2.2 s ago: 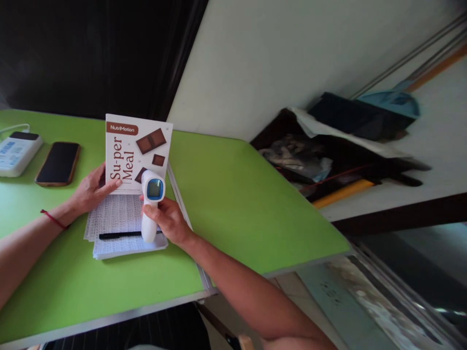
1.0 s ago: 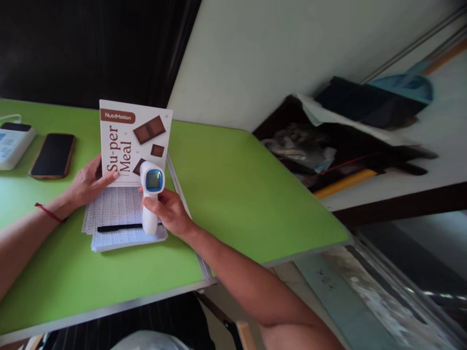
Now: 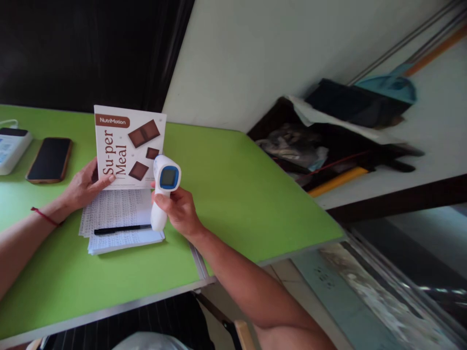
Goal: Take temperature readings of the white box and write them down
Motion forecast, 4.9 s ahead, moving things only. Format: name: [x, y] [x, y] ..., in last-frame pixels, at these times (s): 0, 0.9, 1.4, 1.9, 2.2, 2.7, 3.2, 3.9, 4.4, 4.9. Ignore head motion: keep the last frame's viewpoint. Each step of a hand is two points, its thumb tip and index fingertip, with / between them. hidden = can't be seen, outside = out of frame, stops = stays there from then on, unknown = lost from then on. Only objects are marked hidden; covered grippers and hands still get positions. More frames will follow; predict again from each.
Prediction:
white Super Meal box: [129, 149] [130, 151] [130, 151] [115, 135] [116, 135] [113, 137] stops
white and blue infrared thermometer: [163, 191] [178, 183] [176, 193] [169, 192] stops
black pen: [125, 228] [125, 228] [125, 228] [125, 228] [125, 228] [125, 228] [125, 228] [131, 199] [173, 204] [172, 207]
left hand: [117, 176]/[112, 166] [119, 178]/[112, 166] [118, 177]/[113, 167] [105, 164]/[96, 149] [104, 163]/[90, 139] [98, 164]/[95, 154] [89, 166]/[74, 145] [146, 244]/[144, 252] [154, 238]/[145, 235] [135, 238]/[139, 216]
right hand: [151, 196]/[154, 199] [167, 188]/[171, 190] [168, 200]/[173, 196] [162, 198]/[168, 194] [161, 198]/[168, 195] [161, 198]/[168, 195] [162, 195]/[168, 194] [148, 209]/[150, 213] [151, 203]/[152, 199] [150, 204]/[155, 209]

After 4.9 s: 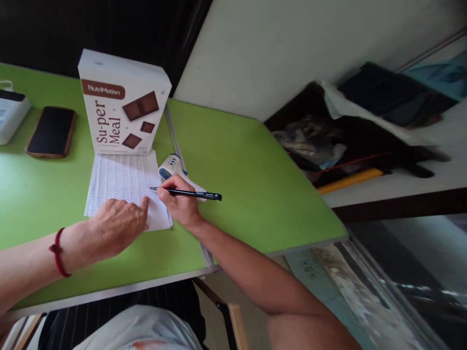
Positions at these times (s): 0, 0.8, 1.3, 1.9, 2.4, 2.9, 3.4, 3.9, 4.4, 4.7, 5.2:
black pen: [187, 193] [182, 193] [184, 192] [185, 193] [184, 193] [187, 193] [186, 194] [186, 193] [188, 193] [191, 204] [125, 215]
left hand: [139, 221]/[143, 200] [144, 225]/[143, 198] [145, 226]/[144, 197] [145, 225]/[144, 196] [145, 224]/[143, 195] [145, 224]/[143, 197] [145, 225]/[143, 197] [145, 224]/[143, 196] [145, 224]/[143, 195] [143, 224]/[144, 198] [145, 253]/[141, 255]
right hand: [158, 188]/[163, 193] [157, 188]/[161, 195] [159, 187]/[163, 195] [160, 187]/[164, 194] [159, 187]/[164, 195] [162, 187]/[166, 194] [162, 188]/[167, 195] [161, 186]/[166, 194] [163, 186]/[166, 193] [166, 187]/[166, 186] [143, 211]/[139, 207]

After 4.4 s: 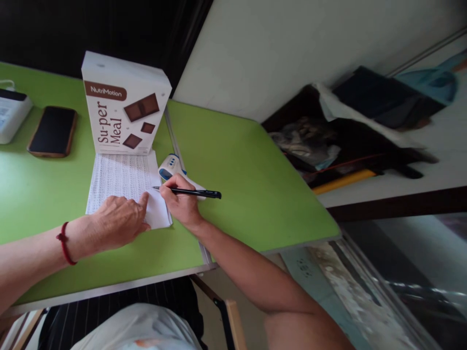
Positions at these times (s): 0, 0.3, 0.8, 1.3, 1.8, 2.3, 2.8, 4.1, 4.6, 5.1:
white Super Meal box: [125, 108] [125, 108] [125, 108] [123, 112] [133, 126] [136, 124] [137, 125] [135, 123] [132, 122] [131, 124]
white and blue infrared thermometer: [179, 173] [179, 173] [179, 173] [179, 173] [179, 173] [192, 162] [159, 178] [163, 179] [190, 169] [192, 169]
black pen: [188, 192] [190, 202] [126, 213] [126, 220] stops
left hand: [145, 222]/[144, 194] [144, 222]/[144, 197] [146, 250]/[141, 252] [116, 151]/[102, 119] [122, 149]/[122, 141] [119, 147]/[121, 137] [125, 157]/[121, 147] [127, 157]/[120, 142] [125, 155]/[115, 141] [124, 154]/[114, 141]
right hand: [163, 185]/[166, 192] [166, 186]/[166, 185] [143, 209]/[139, 206] [141, 223]/[136, 213] [142, 220]/[141, 209] [175, 173]/[178, 170] [147, 183]/[145, 184] [149, 186]/[148, 185] [175, 173]/[172, 172] [176, 172]/[174, 170]

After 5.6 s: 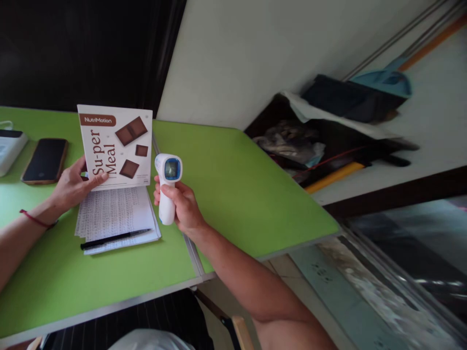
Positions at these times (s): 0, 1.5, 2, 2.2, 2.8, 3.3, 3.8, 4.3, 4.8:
white Super Meal box: [117, 148] [108, 140] stops
white and blue infrared thermometer: [168, 186] [156, 191] stops
black pen: [116, 238] [116, 239] [197, 204] [180, 203] [169, 207] stops
left hand: [109, 174]/[102, 162] [100, 169]/[89, 148] [97, 173]/[86, 147] [98, 166]/[88, 152] [137, 242]/[138, 219] stops
right hand: [159, 187]/[158, 187] [133, 240]/[132, 231] [159, 196]/[165, 196] [152, 200]/[154, 199] [144, 206]/[150, 211] stops

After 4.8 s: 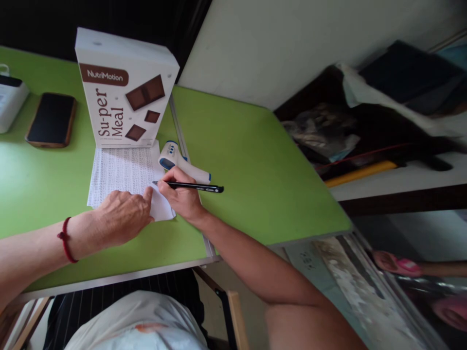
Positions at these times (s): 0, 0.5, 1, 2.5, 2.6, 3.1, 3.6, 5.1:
white Super Meal box: [125, 93] [125, 93] [125, 93] [125, 93] [125, 93] [125, 93] [120, 103] hidden
white and blue infrared thermometer: [182, 165] [182, 165] [182, 165] [182, 165] [182, 165] [182, 165] [182, 165] [165, 176]
black pen: [189, 186] [194, 184] [192, 184] [218, 181] [211, 177] [133, 213] stops
left hand: [148, 215]/[146, 191] [149, 216]/[146, 195] [147, 215]/[146, 193] [140, 219]/[149, 219] [140, 221]/[147, 222] [141, 230]/[144, 234] [107, 132]/[94, 105] unknown
right hand: [159, 181]/[165, 187] [164, 179]/[169, 186] [163, 180]/[169, 187] [175, 176]/[169, 171] [174, 176]/[167, 170] [149, 209]/[143, 202] [146, 210]/[139, 203] [157, 181]/[157, 182]

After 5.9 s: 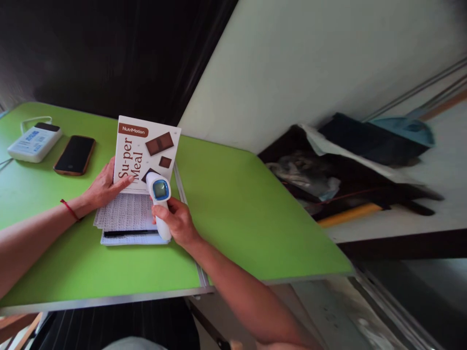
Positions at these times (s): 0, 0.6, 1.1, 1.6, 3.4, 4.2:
white Super Meal box: [146, 157] [147, 157] [147, 157] [147, 157] [136, 142] [133, 139]
white and blue infrared thermometer: [161, 202] [156, 205] [157, 205] [158, 205] [185, 188] [177, 190]
left hand: [134, 178]/[131, 165] [135, 178]/[133, 167] [135, 178]/[133, 167] [135, 178]/[133, 167] [127, 163]/[119, 156] [116, 162]/[113, 148]
right hand: [151, 207]/[154, 211] [148, 207]/[151, 212] [147, 207]/[150, 212] [149, 208]/[149, 210] [177, 192]/[179, 192] [174, 198]/[177, 188]

